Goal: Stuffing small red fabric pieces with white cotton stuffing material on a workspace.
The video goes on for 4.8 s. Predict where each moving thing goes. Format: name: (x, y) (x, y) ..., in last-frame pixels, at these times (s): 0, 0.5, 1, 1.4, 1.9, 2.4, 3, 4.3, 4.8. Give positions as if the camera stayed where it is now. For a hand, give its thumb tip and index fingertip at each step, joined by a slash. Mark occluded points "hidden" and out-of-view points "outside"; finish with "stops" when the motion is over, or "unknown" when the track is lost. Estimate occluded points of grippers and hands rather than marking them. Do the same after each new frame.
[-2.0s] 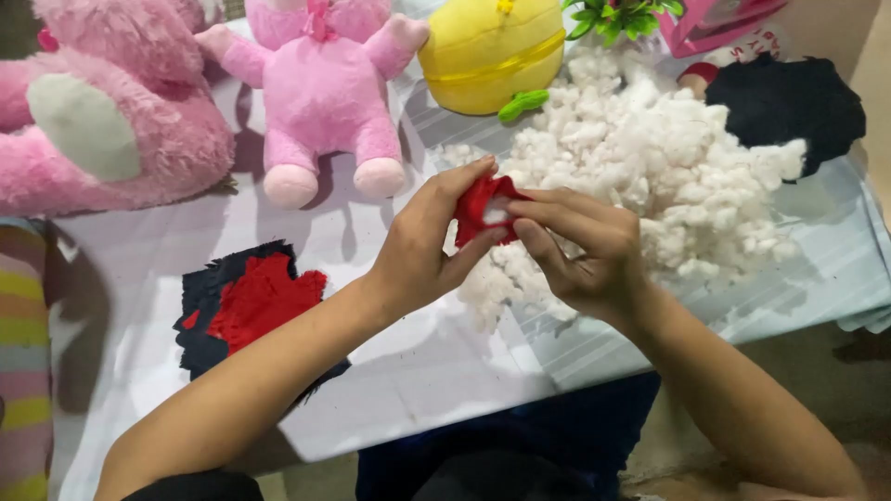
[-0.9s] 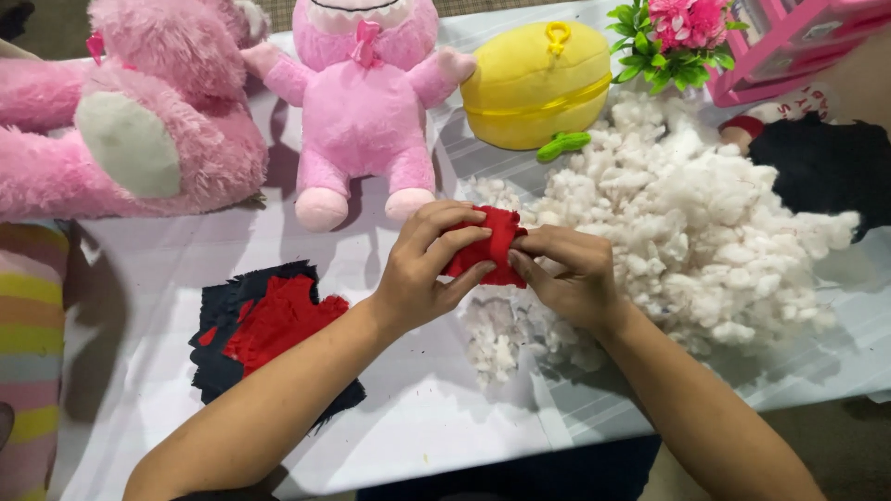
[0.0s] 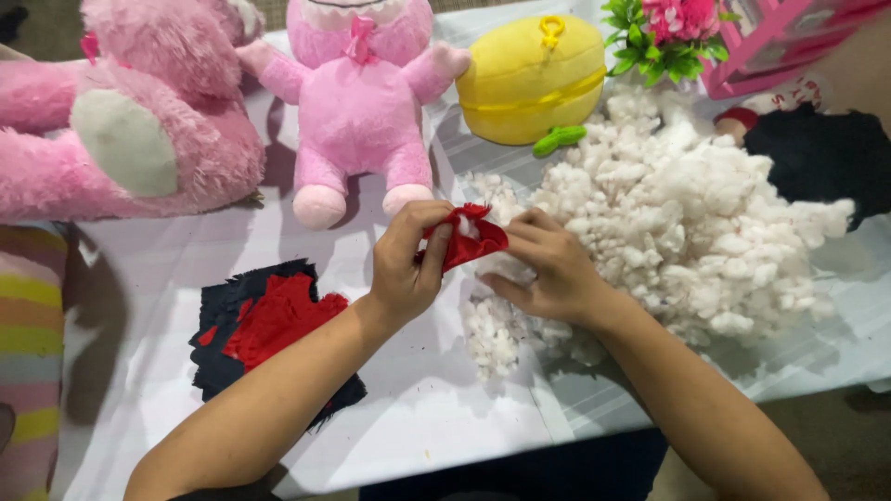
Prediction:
small white cotton tuft: hidden hidden hidden hidden hidden hidden hidden (516, 222) (499, 240)
left hand: (443, 221)/(456, 218) (455, 226)/(471, 223) (452, 223)/(467, 221) (453, 223)/(466, 225) (447, 221)/(463, 223) (439, 218)/(456, 221) (470, 228)/(484, 225) (487, 250)/(495, 227) (498, 262)/(493, 226)
right hand: (484, 269)/(482, 253) (483, 273)/(488, 262) (512, 227)/(510, 222) (531, 223)/(515, 217) (544, 227)/(525, 249) (489, 258)/(513, 269) (505, 245)/(506, 236) (543, 219)/(538, 215) (506, 248)/(513, 240)

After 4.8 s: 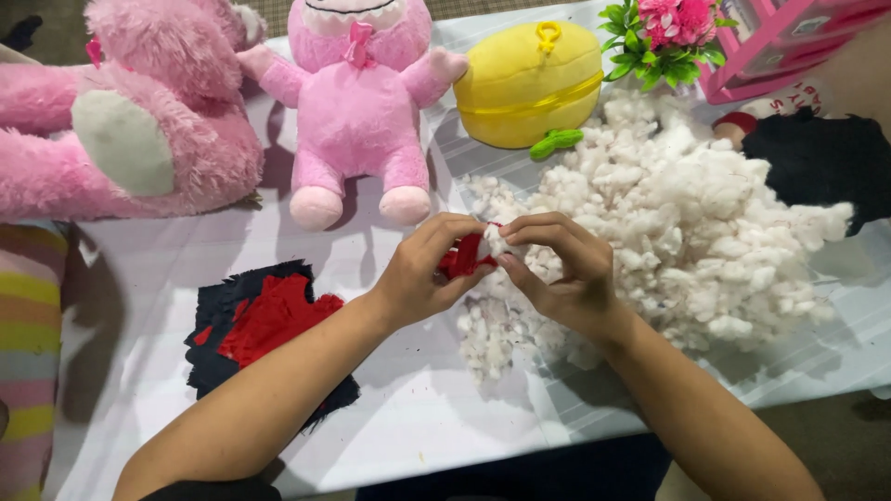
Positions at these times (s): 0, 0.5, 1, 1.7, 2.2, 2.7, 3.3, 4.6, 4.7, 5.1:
left hand: (493, 264)/(487, 229) (491, 266)/(488, 235) (486, 263)/(482, 244) (479, 255)/(490, 239) (481, 256)/(487, 245) (477, 255)/(483, 244) (477, 258)/(482, 247) stops
right hand: (500, 250)/(506, 242) (498, 245)/(500, 244) (498, 251)/(496, 251) (517, 247)/(484, 252) (512, 240)/(495, 239) (511, 240)/(494, 240) (512, 240)/(502, 242) (517, 245)/(498, 245) (514, 245)/(497, 245) (507, 248)/(492, 249)

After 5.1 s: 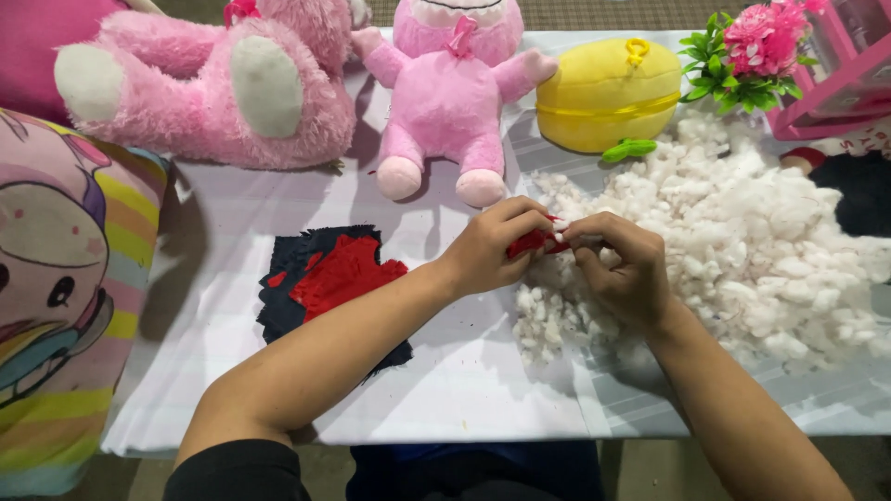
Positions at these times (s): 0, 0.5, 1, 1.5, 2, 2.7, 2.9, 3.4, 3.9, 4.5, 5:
small white cotton tuft: (561, 230) (560, 229) (561, 230) (561, 223) (604, 221) (565, 224) (559, 224) (563, 224) (562, 224) (571, 222) (577, 216)
left hand: (544, 242)/(548, 234) (542, 245)/(550, 232) (542, 243)/(549, 234) (547, 237)/(553, 225) (551, 238)/(555, 226) (546, 239)/(555, 226) (543, 240)/(552, 225) (549, 239)/(553, 228) (553, 240)/(554, 227) (548, 245)/(563, 222) (545, 245)/(545, 239)
right hand: (577, 237)/(564, 234) (577, 237)/(563, 234) (578, 237)/(566, 236) (572, 235)/(576, 226) (594, 219)/(603, 212) (572, 227)/(579, 218) (566, 225)/(567, 222) (571, 229)/(572, 222) (566, 229)/(571, 225) (586, 211)/(588, 212) (581, 215)/(594, 211)

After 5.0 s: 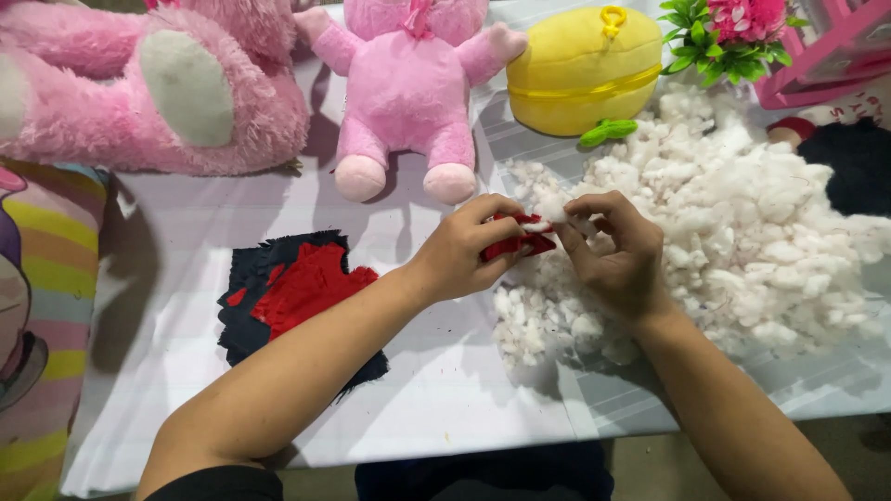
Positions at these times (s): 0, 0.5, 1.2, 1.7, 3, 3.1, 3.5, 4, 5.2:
small red fabric pouch: (518, 239) (515, 243) (523, 235) (519, 232) (525, 219) (526, 218) (524, 221) (532, 228) (517, 241)
left hand: (521, 244)/(520, 238) (520, 243)/(534, 223) (522, 241)/(526, 241) (527, 240)/(532, 237) (521, 241)/(515, 236) (524, 239)/(519, 235) (519, 225)/(521, 228) (519, 229)/(525, 234) (537, 248)/(539, 230)
right hand: (557, 212)/(570, 208) (544, 221)/(550, 222) (573, 217)/(556, 215) (543, 225)/(544, 217) (556, 211)/(554, 219) (554, 211)/(554, 218) (560, 209)/(559, 211) (565, 215)/(587, 203) (538, 234)/(544, 229)

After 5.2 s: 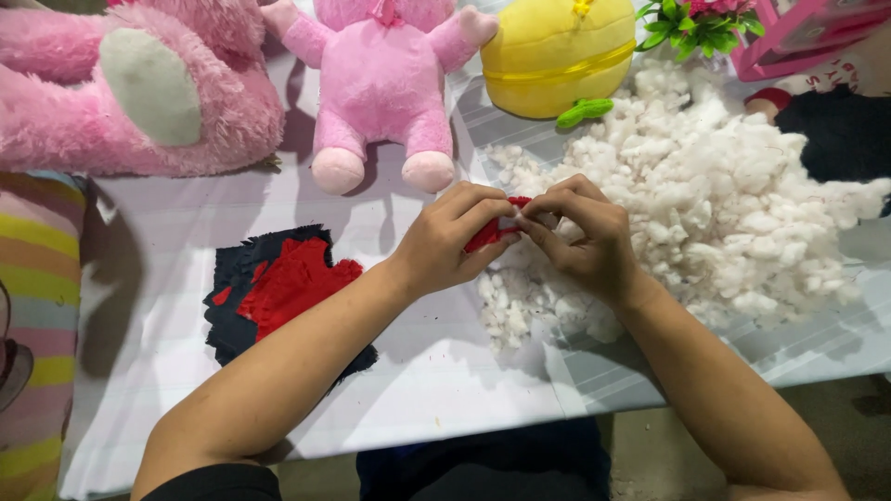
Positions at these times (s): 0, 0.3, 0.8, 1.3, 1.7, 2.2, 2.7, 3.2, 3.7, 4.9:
small red fabric pouch: (497, 225) (503, 218) (505, 219) (507, 214) (512, 223) (510, 227) (510, 227) (512, 229) stops
left hand: (517, 231)/(518, 213) (509, 223)/(511, 219) (508, 219)/(515, 214) (504, 213)/(518, 199) (501, 213)/(522, 202) (503, 217)/(522, 206) (504, 218)/(525, 207) (506, 221)/(524, 210) stops
right hand: (519, 216)/(523, 212) (524, 209)/(534, 208) (533, 229)/(515, 214) (535, 235)/(513, 211) (530, 240)/(513, 213) (534, 238)/(511, 216) (537, 240)/(514, 221) (538, 237)/(516, 225) (538, 242)/(514, 228) (538, 238)/(521, 234)

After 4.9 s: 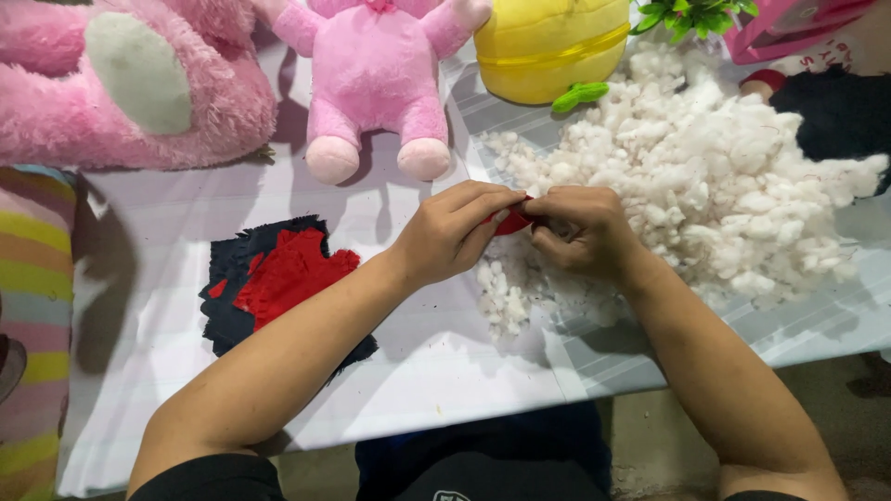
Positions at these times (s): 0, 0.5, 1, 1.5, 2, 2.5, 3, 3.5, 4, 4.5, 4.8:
left hand: (506, 208)/(524, 197) (505, 209)/(524, 197) (505, 209)/(524, 198) (504, 209)/(523, 197) (505, 209)/(523, 198) (519, 235)/(514, 215) (513, 230)/(502, 230) (513, 231)/(505, 228) (510, 210)/(511, 208) (509, 230)/(509, 219) (514, 226)/(512, 216)
right hand: (536, 223)/(519, 219) (538, 222)/(518, 216) (537, 224)/(519, 222) (539, 223)/(520, 223) (538, 223)/(519, 223) (536, 216)/(515, 218) (531, 221)/(515, 225) (533, 219)/(520, 220) (530, 188)/(547, 193) (539, 180)/(547, 173) (544, 175)/(548, 172)

